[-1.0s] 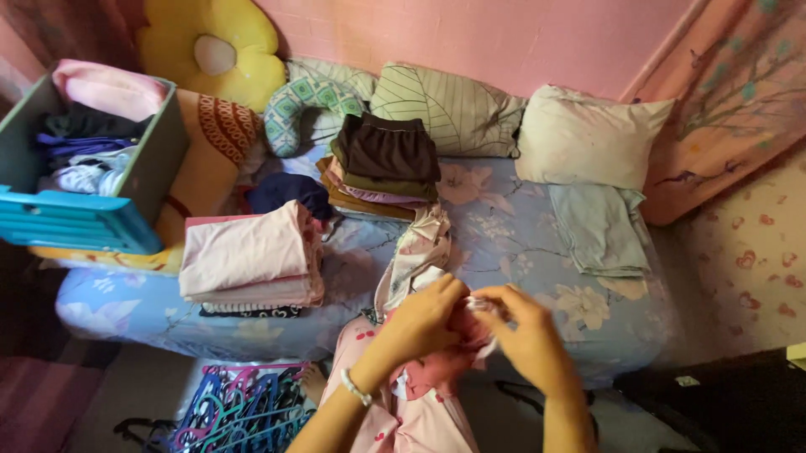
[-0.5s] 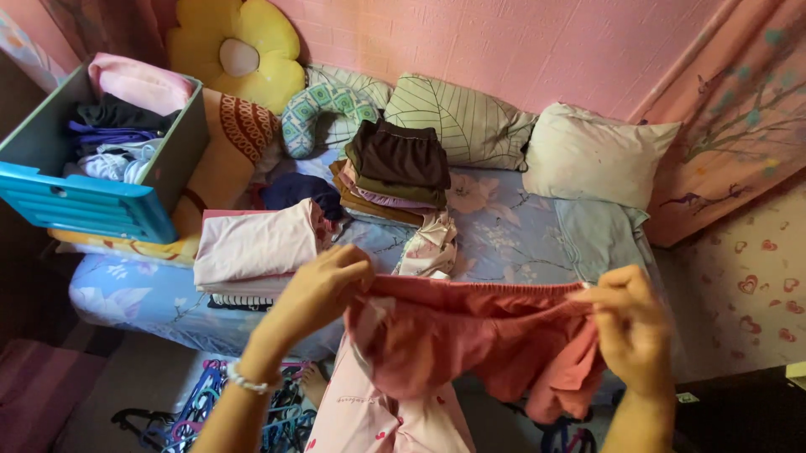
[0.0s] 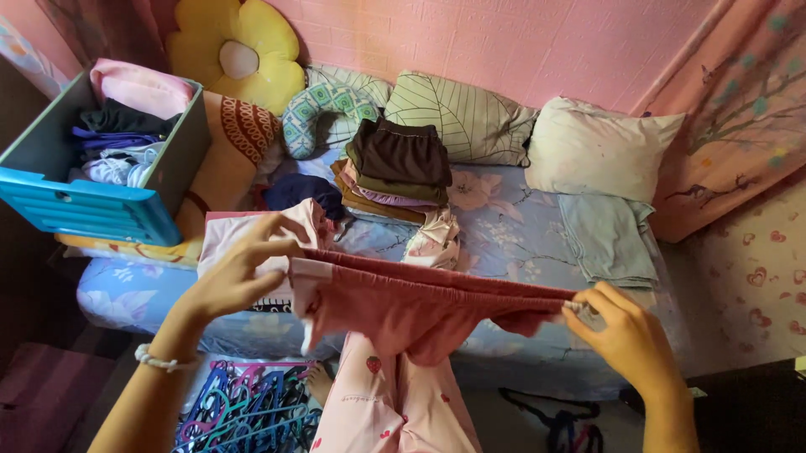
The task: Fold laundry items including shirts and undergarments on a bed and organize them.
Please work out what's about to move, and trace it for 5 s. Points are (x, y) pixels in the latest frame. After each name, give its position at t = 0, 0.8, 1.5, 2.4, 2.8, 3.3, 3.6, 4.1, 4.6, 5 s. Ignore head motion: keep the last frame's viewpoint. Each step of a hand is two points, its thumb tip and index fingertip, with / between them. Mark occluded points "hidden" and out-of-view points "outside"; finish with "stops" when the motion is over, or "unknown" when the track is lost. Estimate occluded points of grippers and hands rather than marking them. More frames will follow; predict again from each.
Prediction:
coral pink shorts: (428, 308) (439, 309) (399, 359) (388, 388) (408, 193) (400, 159) stops
cream printed shirt: (433, 243) (433, 243) (433, 243) (433, 243) (433, 243) (418, 252) (419, 271) (421, 303) (362, 317) (407, 381)
left hand: (288, 275)/(305, 261) (415, 307)/(402, 237) (371, 426)/(382, 403) (356, 368)/(336, 373) (373, 182)/(357, 178) (389, 244)/(376, 227) (411, 351)/(383, 308) (362, 244)/(358, 238) (417, 280)/(425, 268) (336, 217)/(338, 213)
right hand: (566, 313)/(574, 301) (471, 318)/(467, 292) (480, 444)/(472, 423) (417, 374)/(435, 369) (454, 197)/(461, 201) (433, 242)/(444, 228) (434, 306)/(431, 298) (509, 277)/(509, 282) (409, 319)/(414, 269) (485, 262)/(484, 252)

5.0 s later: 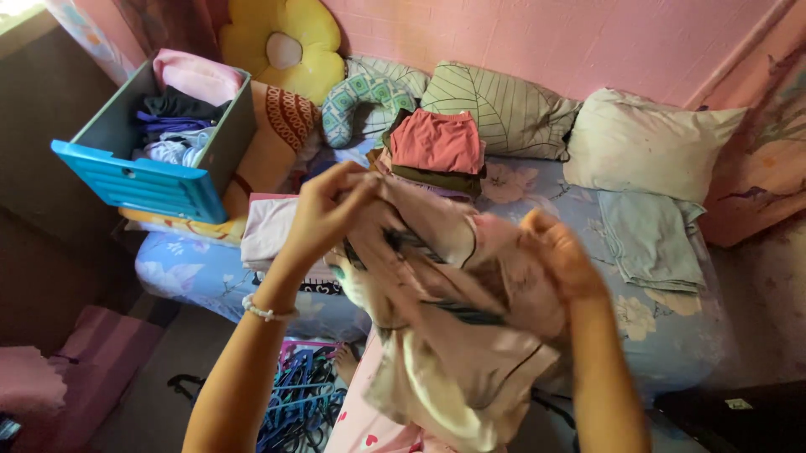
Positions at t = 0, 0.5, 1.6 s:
cream printed shirt: (447, 308) (474, 247) (392, 396)
left hand: (375, 187)/(377, 185) (345, 155)/(351, 150) (267, 396)/(267, 405)
right hand: (519, 240)/(518, 231) (633, 196)/(629, 203) (525, 408)/(513, 400)

